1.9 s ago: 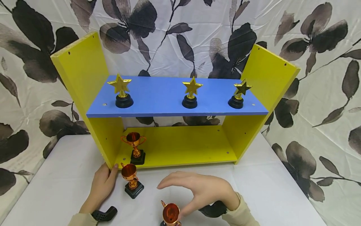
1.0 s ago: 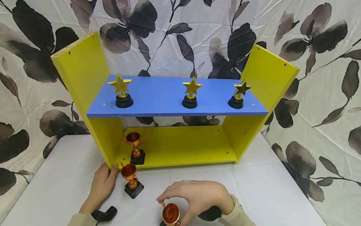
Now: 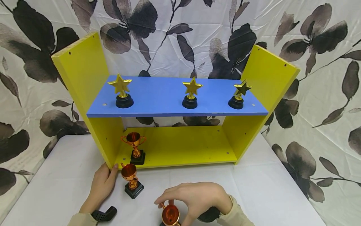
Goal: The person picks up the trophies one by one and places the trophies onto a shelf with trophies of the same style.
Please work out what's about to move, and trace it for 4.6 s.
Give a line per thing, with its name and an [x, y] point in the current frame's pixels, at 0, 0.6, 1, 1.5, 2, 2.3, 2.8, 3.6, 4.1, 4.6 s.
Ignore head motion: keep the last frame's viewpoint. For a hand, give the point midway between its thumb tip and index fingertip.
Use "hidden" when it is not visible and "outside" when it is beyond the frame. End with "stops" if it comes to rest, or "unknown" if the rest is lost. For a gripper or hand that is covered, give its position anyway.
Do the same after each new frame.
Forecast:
bronze cup trophy with black base: [170, 220] [170, 217] [170, 214] [170, 210] [172, 207] [172, 204] [173, 200] [174, 191] [175, 185] [176, 180]
right hand: [160, 215] [161, 211] [161, 207] [164, 205] [164, 201] [165, 197] [166, 190] [168, 183] [170, 175] [169, 170]

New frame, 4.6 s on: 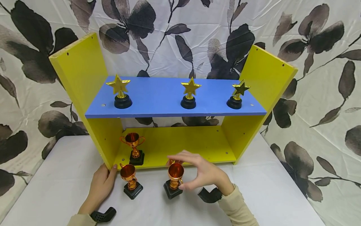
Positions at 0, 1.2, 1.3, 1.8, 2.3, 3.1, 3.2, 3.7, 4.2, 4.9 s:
bronze cup trophy with black base: [175, 180] [177, 165] [177, 164] [179, 158] [180, 154] [179, 152] [179, 152] [180, 150] stops
right hand: [168, 170] [172, 155] [173, 153] [175, 147] [177, 145] [175, 142] [175, 141] stops

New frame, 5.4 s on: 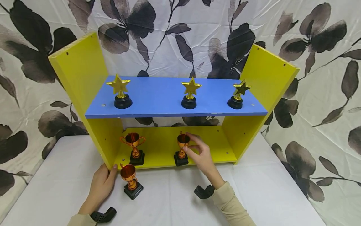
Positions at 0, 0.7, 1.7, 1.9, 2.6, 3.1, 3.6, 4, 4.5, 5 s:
right hand: [180, 141] [182, 139] [182, 139] [182, 138] [182, 138] [182, 140] [180, 147] [177, 152] stops

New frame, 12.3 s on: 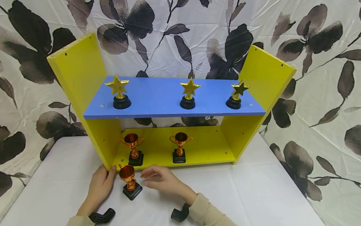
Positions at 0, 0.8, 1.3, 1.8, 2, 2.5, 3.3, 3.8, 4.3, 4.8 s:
bronze cup trophy with black base: [130, 181] [130, 181] [130, 181] [130, 181] [130, 181] [129, 182] [129, 183] [130, 183] [132, 183] [139, 177]
right hand: [139, 177] [132, 185] [128, 183] [125, 175] [124, 171] [121, 171] [121, 172] [121, 172] [124, 171] [131, 165]

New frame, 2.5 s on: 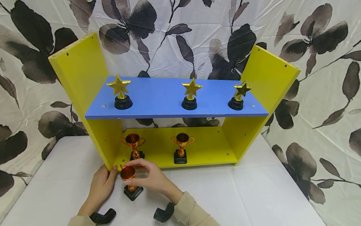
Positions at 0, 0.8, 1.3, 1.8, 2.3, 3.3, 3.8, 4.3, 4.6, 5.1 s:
bronze cup trophy with black base: [130, 182] [130, 183] [131, 184] [133, 183] [140, 178] [146, 173] [151, 174] [158, 175] [163, 174] [168, 173]
right hand: [122, 171] [122, 172] [122, 172] [125, 171] [132, 165] [138, 160] [143, 161] [151, 162] [156, 161] [161, 161]

